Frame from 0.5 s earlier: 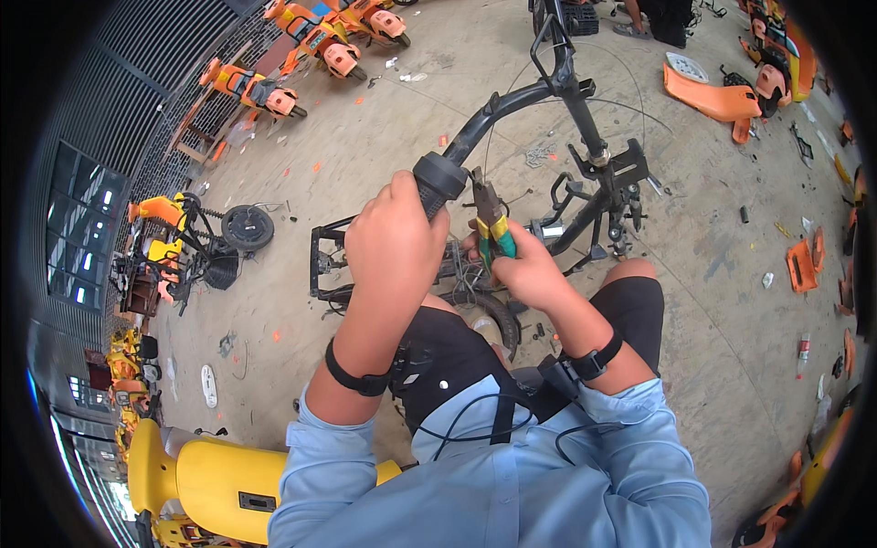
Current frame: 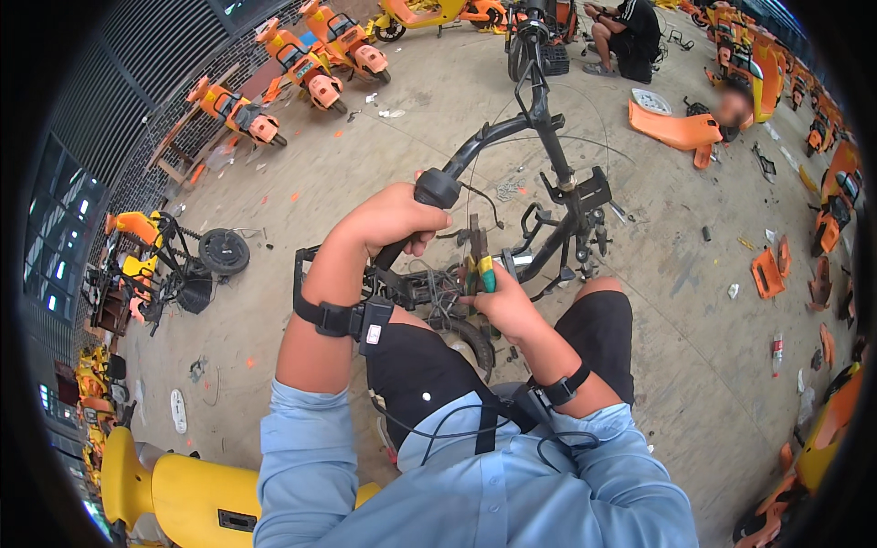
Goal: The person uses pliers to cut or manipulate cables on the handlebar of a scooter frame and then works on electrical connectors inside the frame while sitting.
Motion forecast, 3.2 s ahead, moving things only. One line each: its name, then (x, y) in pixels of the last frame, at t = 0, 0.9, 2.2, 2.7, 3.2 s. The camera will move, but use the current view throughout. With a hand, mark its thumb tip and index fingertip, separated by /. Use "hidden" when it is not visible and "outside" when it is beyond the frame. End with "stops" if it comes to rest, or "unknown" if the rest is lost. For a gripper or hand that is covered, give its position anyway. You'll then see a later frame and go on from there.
green and yellow handled pliers: (480, 258) (491, 287) (499, 218) (502, 191) (501, 186)
left hand: (447, 221)/(434, 225) (444, 227)/(430, 230) (422, 234)/(402, 236) stops
right hand: (466, 298)/(465, 268) (491, 309)/(477, 286) (515, 265)/(513, 225) (514, 253)/(511, 220) (520, 236)/(534, 183)

